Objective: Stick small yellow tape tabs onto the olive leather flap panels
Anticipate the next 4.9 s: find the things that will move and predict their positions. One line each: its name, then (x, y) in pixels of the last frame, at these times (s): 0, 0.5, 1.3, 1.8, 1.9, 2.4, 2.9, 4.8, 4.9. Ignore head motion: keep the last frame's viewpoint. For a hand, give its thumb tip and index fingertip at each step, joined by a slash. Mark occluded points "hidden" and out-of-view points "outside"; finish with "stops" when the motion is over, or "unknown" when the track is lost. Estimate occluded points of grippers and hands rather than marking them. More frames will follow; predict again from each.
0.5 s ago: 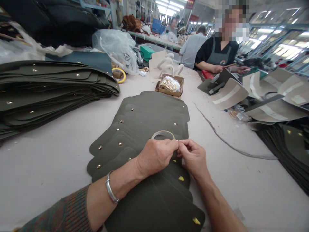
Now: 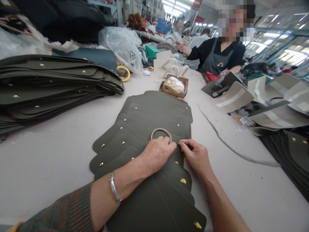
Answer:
thin roll of yellow tape: (161, 136) (161, 137) (164, 135) (167, 137) (167, 137) (167, 135) (162, 134) hidden (169, 134)
small yellow tape tab: (179, 143) (180, 141) (179, 157) hidden hidden hidden hidden hidden (176, 158)
small yellow tape tab: hidden hidden hidden hidden (178, 147) (181, 143) (183, 142) (171, 155) hidden
left hand: (169, 148)/(170, 150) (168, 149)/(170, 150) (171, 147)/(174, 147) (176, 149)/(182, 140) (176, 149)/(180, 143) (178, 147)/(176, 150) (170, 144)/(172, 145) unknown
right hand: (181, 143)/(179, 144) (183, 141)/(183, 140) (182, 154)/(181, 158) (182, 149)/(178, 149) (183, 149)/(179, 150) (182, 143)/(182, 146) (184, 142)/(183, 144) (173, 152)/(173, 150) (181, 144)/(177, 145)

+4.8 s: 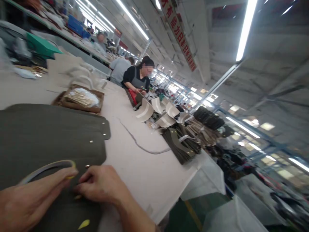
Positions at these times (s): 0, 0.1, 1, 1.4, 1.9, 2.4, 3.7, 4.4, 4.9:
thin roll of yellow tape: hidden (62, 171) (56, 175) (56, 171) (58, 172) (54, 176) (66, 170) (63, 170) (62, 171)
small yellow tape tab: hidden hidden (74, 179) (86, 170) (84, 171) (82, 172) (72, 192) stops
right hand: (80, 191)/(83, 187) (89, 175)/(85, 178) (86, 178)/(84, 182) (95, 168)/(98, 169) (94, 168)/(96, 165) (93, 169)/(93, 172) (93, 176)/(89, 179) (98, 164)/(100, 166) (99, 163)/(105, 160)

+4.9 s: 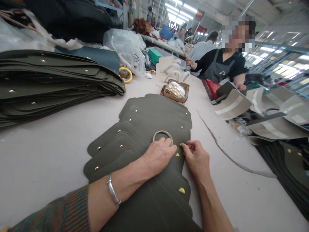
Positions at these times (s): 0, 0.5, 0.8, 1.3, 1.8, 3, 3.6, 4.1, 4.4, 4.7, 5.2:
thin roll of yellow tape: (163, 139) (162, 139) (169, 142) (172, 141) (166, 134) (169, 137) (170, 139) (171, 137) (163, 136) stops
small yellow tape tab: (182, 145) (181, 142) (181, 142) (180, 151) (179, 160) stops
left hand: (170, 151)/(170, 153) (169, 150)/(170, 153) (173, 154)/(177, 155) (174, 156)/(181, 154) (173, 146)/(178, 141) (176, 146)/(179, 146) (177, 151)/(183, 143) (180, 148)/(177, 152) (172, 148)/(172, 150) stops
right hand: (183, 144)/(186, 143) (182, 143)/(181, 147) (183, 142)/(183, 145) (183, 143)/(182, 146) (182, 155)/(180, 155) (186, 150)/(182, 158) (184, 151)/(180, 152) (186, 145)/(185, 148) (185, 143)/(183, 144) (183, 143)/(181, 144) (185, 146)/(183, 146)

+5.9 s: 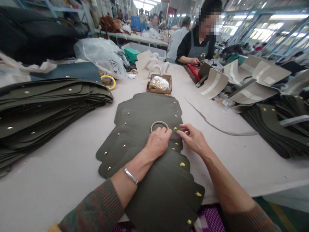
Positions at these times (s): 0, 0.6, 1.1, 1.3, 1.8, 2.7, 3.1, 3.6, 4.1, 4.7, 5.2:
thin roll of yellow tape: (160, 128) (162, 128) (154, 125) (152, 127) (152, 126) (166, 115) (167, 121) (167, 121) (170, 96) (178, 125) (171, 126)
fanned stack of olive leather panels: (146, 142) (148, 151) (144, 147) (143, 146) (141, 143) (144, 141) stops
olive leather flap panel: hidden hidden hidden hidden hidden hidden hidden hidden (149, 201) (122, 178) (122, 178)
left hand: (168, 135)/(169, 136) (170, 135)/(169, 136) (162, 133)/(161, 134) (159, 134)/(158, 136) (162, 130)/(162, 132) (170, 119)/(172, 118) (171, 127)/(175, 115) (169, 124)/(171, 115) (175, 102)/(175, 89) (181, 129)/(183, 119) (179, 134)/(182, 124)
right hand: (180, 132)/(180, 128) (186, 229)/(178, 213) (182, 196)/(181, 210) (182, 183)/(184, 200) (184, 177)/(196, 190) (184, 149)/(180, 147) (181, 125)/(176, 122) unknown

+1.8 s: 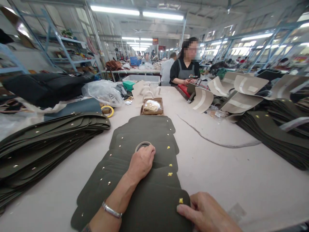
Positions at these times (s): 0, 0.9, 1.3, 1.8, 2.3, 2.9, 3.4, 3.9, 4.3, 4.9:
thin roll of yellow tape: (144, 148) (155, 136) (157, 142) (157, 142) (148, 122) (165, 145) (160, 146) (157, 145) (155, 145) (155, 146)
olive leather flap panel: hidden hidden hidden hidden outside (117, 213) stops
left hand: (153, 151)/(154, 154) (158, 140)/(160, 138) (161, 147)/(163, 136) (160, 145)/(160, 135) (153, 127)/(152, 115) (168, 150)/(169, 138) (169, 154)/(171, 143) (166, 149)/(167, 152) (162, 154)/(164, 155) (162, 154)/(164, 154)
right hand: (180, 206)/(195, 223) (178, 170)/(174, 168) (170, 145)/(166, 141) unknown

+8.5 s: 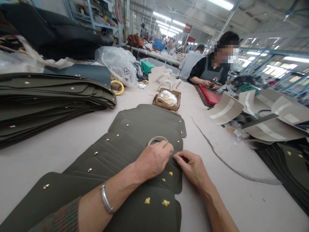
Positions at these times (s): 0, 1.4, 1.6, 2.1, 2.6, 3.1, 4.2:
thin roll of yellow tape: (158, 143) (167, 146) (158, 141) (159, 146) (158, 147) (159, 146) (164, 147)
small yellow tape tab: (173, 156) (177, 168) (177, 168) hidden hidden hidden hidden
small yellow tape tab: hidden (182, 151) (181, 153) (179, 162) (176, 163) (177, 163) hidden
left hand: (170, 153)/(170, 155) (176, 157)/(173, 162) (168, 153)/(168, 153) (167, 158)/(169, 158) (167, 159)/(168, 159) (166, 159)/(169, 159) (173, 160)/(180, 150)
right hand: (177, 156)/(175, 161) (182, 152)/(182, 156) (182, 152)/(181, 156) (182, 161)/(182, 166) (179, 162)/(179, 167) (181, 163)/(180, 165) (179, 159)/(174, 159)

